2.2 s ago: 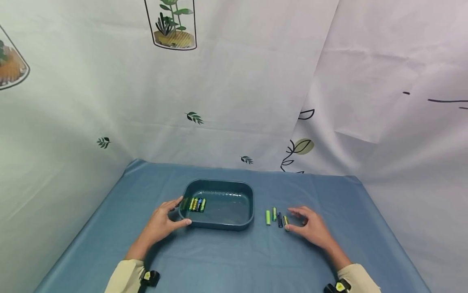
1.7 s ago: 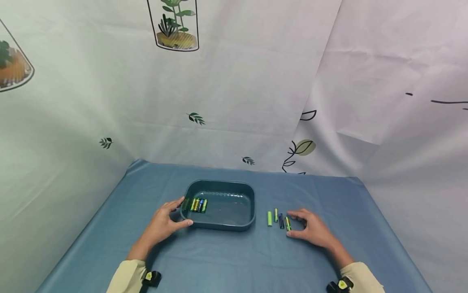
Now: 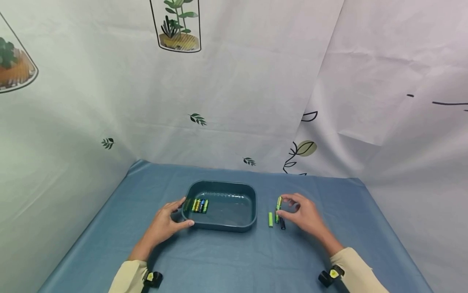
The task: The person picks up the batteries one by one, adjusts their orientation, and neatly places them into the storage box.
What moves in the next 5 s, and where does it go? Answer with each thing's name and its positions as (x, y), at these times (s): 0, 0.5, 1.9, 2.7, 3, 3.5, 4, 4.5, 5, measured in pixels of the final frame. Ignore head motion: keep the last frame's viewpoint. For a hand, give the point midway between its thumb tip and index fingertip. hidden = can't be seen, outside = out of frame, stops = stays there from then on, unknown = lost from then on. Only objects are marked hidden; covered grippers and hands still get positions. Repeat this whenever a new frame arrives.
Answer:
green and black battery: (279, 203) (260, 192) (214, 191) (210, 199) (210, 200) (210, 205) stops
right hand: (276, 207) (256, 195) (210, 195) (204, 202) (203, 204) (204, 208) (206, 201) (237, 193) (275, 202)

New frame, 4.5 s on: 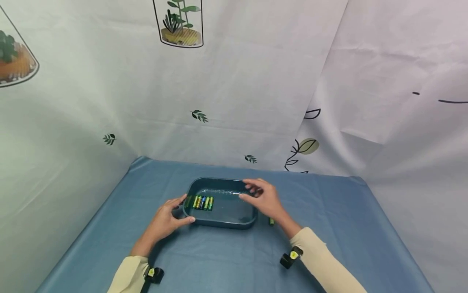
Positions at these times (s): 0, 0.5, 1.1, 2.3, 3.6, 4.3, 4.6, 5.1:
dark blue battery: (284, 219) (284, 219) (284, 219) (284, 221) (270, 195) (245, 190) (235, 192) (222, 195)
right hand: (238, 191) (277, 200) (282, 217) (281, 223) (267, 198) (241, 194) (230, 195) (217, 199)

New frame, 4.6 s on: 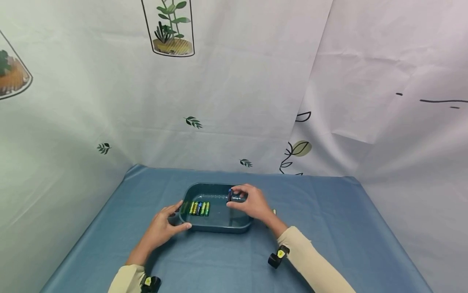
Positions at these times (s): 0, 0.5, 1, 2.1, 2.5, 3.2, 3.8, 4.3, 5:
dark blue battery: (230, 195) (218, 199) (213, 201) (212, 208) stops
right hand: (226, 199) (213, 203) (208, 205) (206, 210) (207, 204) (252, 197) (273, 210) (272, 217) (271, 219)

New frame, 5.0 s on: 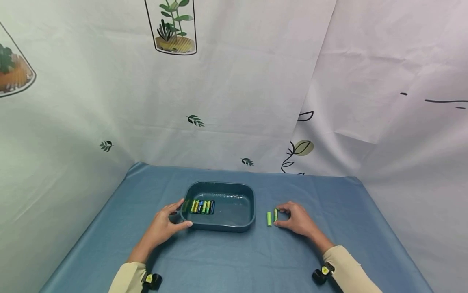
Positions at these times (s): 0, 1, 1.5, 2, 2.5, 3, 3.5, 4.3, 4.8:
slim green and black battery: (276, 215) (271, 201) (257, 193) (237, 194) (226, 195) (222, 196) (218, 199) (217, 206) (217, 207)
right hand: (272, 219) (267, 205) (253, 197) (233, 197) (221, 199) (217, 199) (213, 202) (211, 208) (210, 210)

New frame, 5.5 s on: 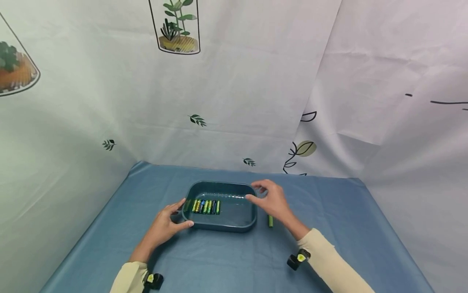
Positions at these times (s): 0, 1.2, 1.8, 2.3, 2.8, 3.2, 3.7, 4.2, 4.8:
lime green battery: (271, 221) (271, 221) (272, 220) (271, 215) (269, 205) (257, 197) (239, 193) (231, 194) (222, 197)
right hand: (245, 194) (268, 220) (268, 223) (268, 219) (266, 209) (254, 201) (236, 197) (227, 197) (218, 200)

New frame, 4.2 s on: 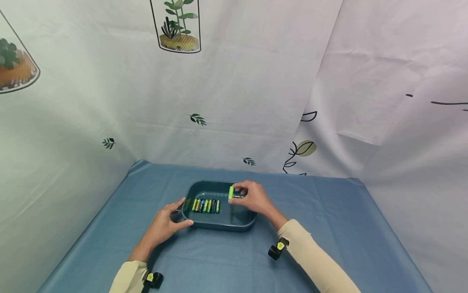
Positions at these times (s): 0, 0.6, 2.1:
lime green battery: (231, 193) (222, 196) (221, 207)
right hand: (227, 196) (218, 200) (215, 209)

